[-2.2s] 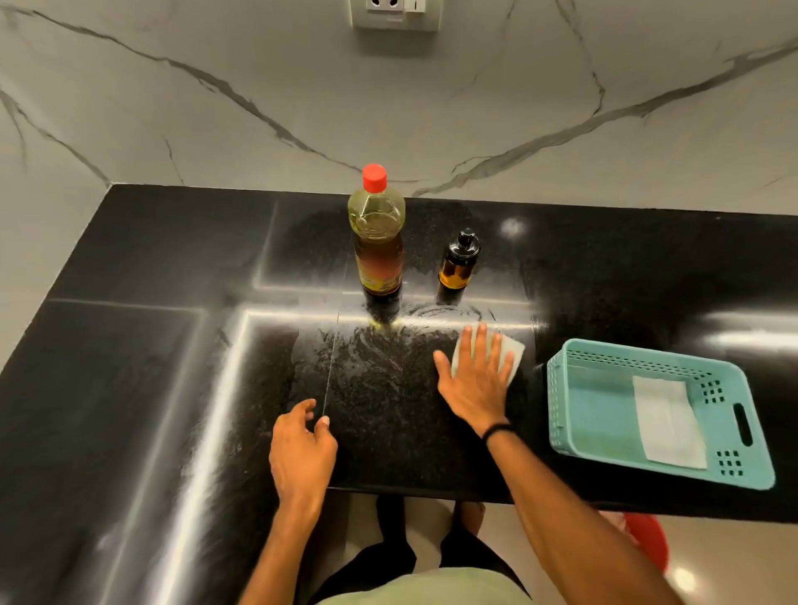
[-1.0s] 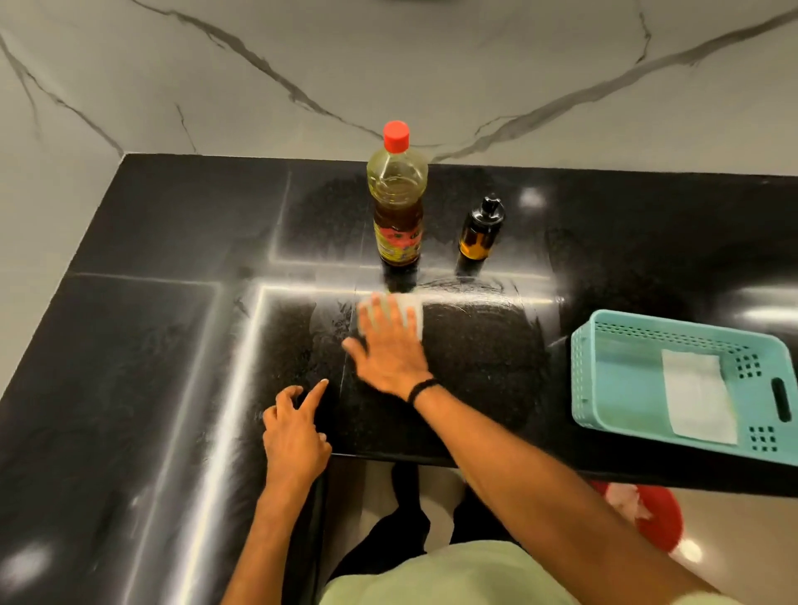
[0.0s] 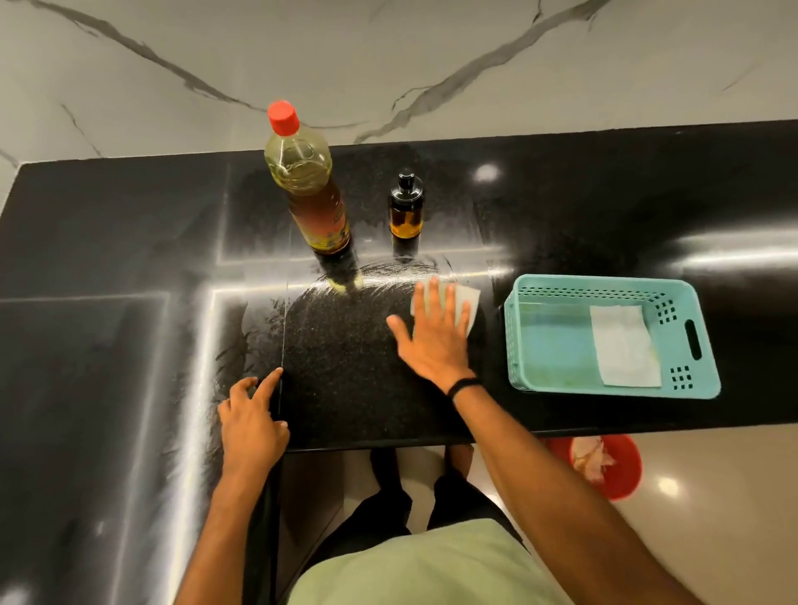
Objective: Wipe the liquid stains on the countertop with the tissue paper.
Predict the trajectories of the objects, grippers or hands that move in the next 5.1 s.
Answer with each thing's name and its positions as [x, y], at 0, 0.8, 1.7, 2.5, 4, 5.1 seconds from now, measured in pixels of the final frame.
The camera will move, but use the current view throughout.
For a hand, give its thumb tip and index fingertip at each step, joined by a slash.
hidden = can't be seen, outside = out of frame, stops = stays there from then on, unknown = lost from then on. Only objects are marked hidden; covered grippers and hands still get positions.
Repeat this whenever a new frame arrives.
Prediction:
white tissue paper: [446, 307] [436, 337] [305, 325] [321, 301] [373, 342] [411, 409]
left hand: [275, 429]/[274, 372] [291, 406]/[280, 345] [292, 408]/[252, 347] [293, 410]/[253, 349] [289, 394]/[273, 349] [388, 387]/[393, 386]
right hand: [394, 319]/[423, 285] [388, 366]/[405, 319] [275, 365]/[277, 325] [282, 327]/[295, 292] [360, 363]/[354, 324] [401, 413]/[408, 399]

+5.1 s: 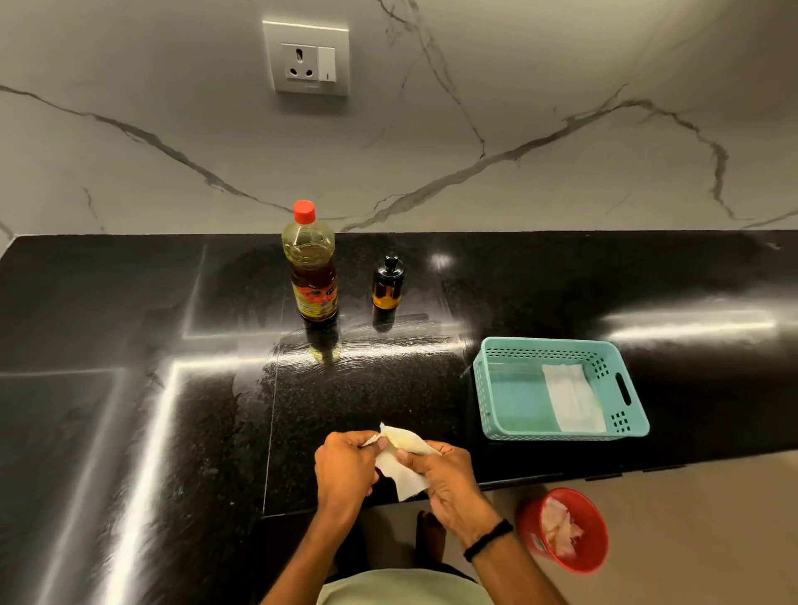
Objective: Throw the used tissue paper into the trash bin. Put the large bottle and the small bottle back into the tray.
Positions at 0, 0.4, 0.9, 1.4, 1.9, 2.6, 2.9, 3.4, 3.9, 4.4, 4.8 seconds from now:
white tissue paper: [403, 457] [428, 462] [530, 488] [648, 547] [711, 563] [700, 542] [672, 536] [684, 537] hidden hidden hidden
left hand: [383, 435]/[387, 434] [422, 435]/[421, 461] [531, 485]/[546, 483] [639, 543]/[647, 559] [708, 569]/[705, 568] [678, 545]/[688, 542] [667, 546]/[687, 550] [674, 542]/[688, 544] [723, 466]/[722, 435] [588, 339]/[577, 303] [392, 284]/[350, 245]
right hand: [394, 460]/[400, 448] [424, 456]/[427, 452] [517, 500]/[521, 489] [639, 564]/[629, 532] [703, 573]/[713, 575] [694, 563]/[698, 558] [683, 558]/[691, 547] [676, 566]/[680, 560] [753, 485]/[744, 479] [666, 357]/[666, 358] [456, 287]/[463, 280]

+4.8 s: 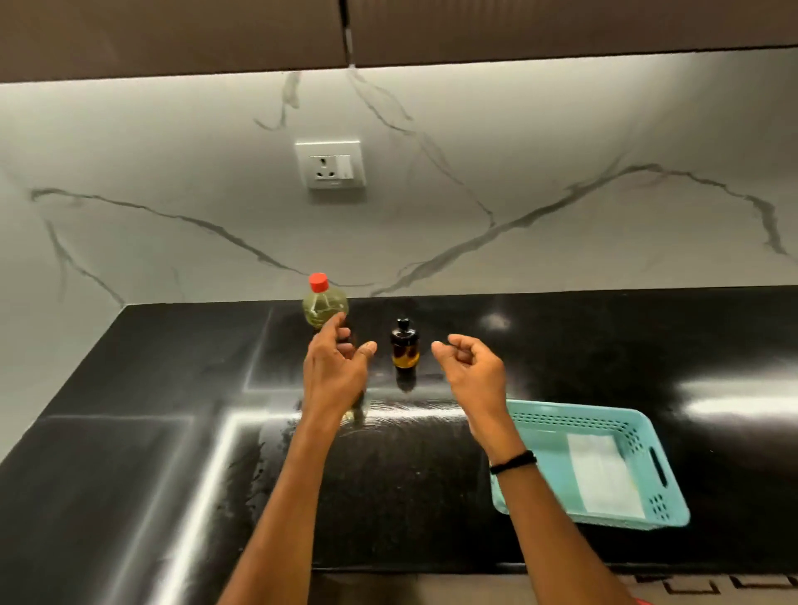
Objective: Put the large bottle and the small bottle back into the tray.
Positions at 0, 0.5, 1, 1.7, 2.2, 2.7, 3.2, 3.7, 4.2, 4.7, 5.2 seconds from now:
large oil bottle with red cap: [325, 312] [325, 312] [334, 332] [429, 347] [541, 378] [531, 404] stops
small black and amber bottle: [404, 344] [404, 344] [404, 344] [404, 344] [404, 344] [404, 344] [404, 344] [404, 344] [402, 341] [404, 344] [409, 382]
left hand: [374, 343]/[340, 309] [322, 343]/[299, 306] [327, 337]/[308, 312] [429, 366]/[410, 322] [564, 405]/[533, 359] [548, 428]/[520, 386] [514, 427]/[503, 377] [415, 356]/[394, 328] [396, 356]/[386, 324] [395, 356]/[394, 331] [394, 398]/[400, 358]
right hand: [434, 346]/[446, 340] [329, 338]/[356, 298] [333, 338]/[335, 302] [420, 364]/[434, 326] [550, 399]/[558, 357] [544, 428]/[546, 393] [544, 434]/[551, 381] [476, 347]/[496, 293] [401, 359]/[422, 329] [393, 361]/[404, 334] [408, 404]/[410, 363]

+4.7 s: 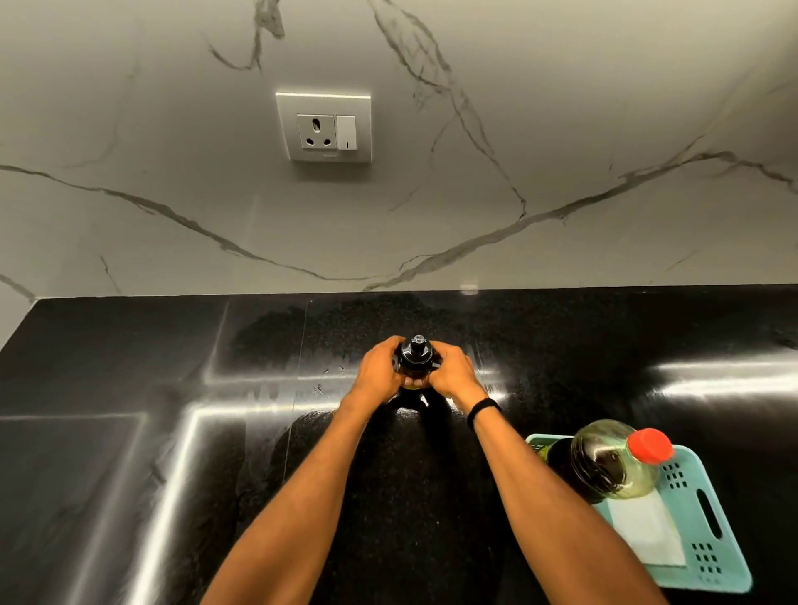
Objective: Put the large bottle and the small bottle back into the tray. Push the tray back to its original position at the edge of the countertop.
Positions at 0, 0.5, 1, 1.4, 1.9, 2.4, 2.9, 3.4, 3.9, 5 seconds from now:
large oil bottle with red cap: [601, 463] [601, 463] [601, 463] [601, 463] [601, 463] [601, 463] [601, 463] [601, 463] [601, 463] [536, 358]
small black and amber bottle: [416, 361] [440, 428] [636, 545] [676, 521] [641, 507] [634, 506] [623, 502] [621, 505] [621, 505] [564, 391]
teal plastic tray: [636, 514] [636, 514] [636, 514] [636, 514] [636, 514] [636, 514] [636, 514] [636, 514] [626, 512] [563, 397]
left hand: [410, 380]/[406, 346] [424, 453]/[429, 401] [614, 571]/[628, 509] [657, 552]/[669, 497] [643, 536]/[634, 488] [644, 540]/[629, 496] [635, 538]/[618, 523] [635, 558]/[592, 513] [547, 500]/[517, 485] [498, 398]/[503, 384]
right hand: [407, 387]/[417, 349] [442, 461]/[442, 406] [644, 591]/[636, 508] [693, 570]/[667, 495] [654, 548]/[623, 488] [643, 541]/[618, 485] [636, 540]/[614, 478] [651, 534]/[644, 473] [703, 513]/[720, 485] [636, 389]/[633, 366]

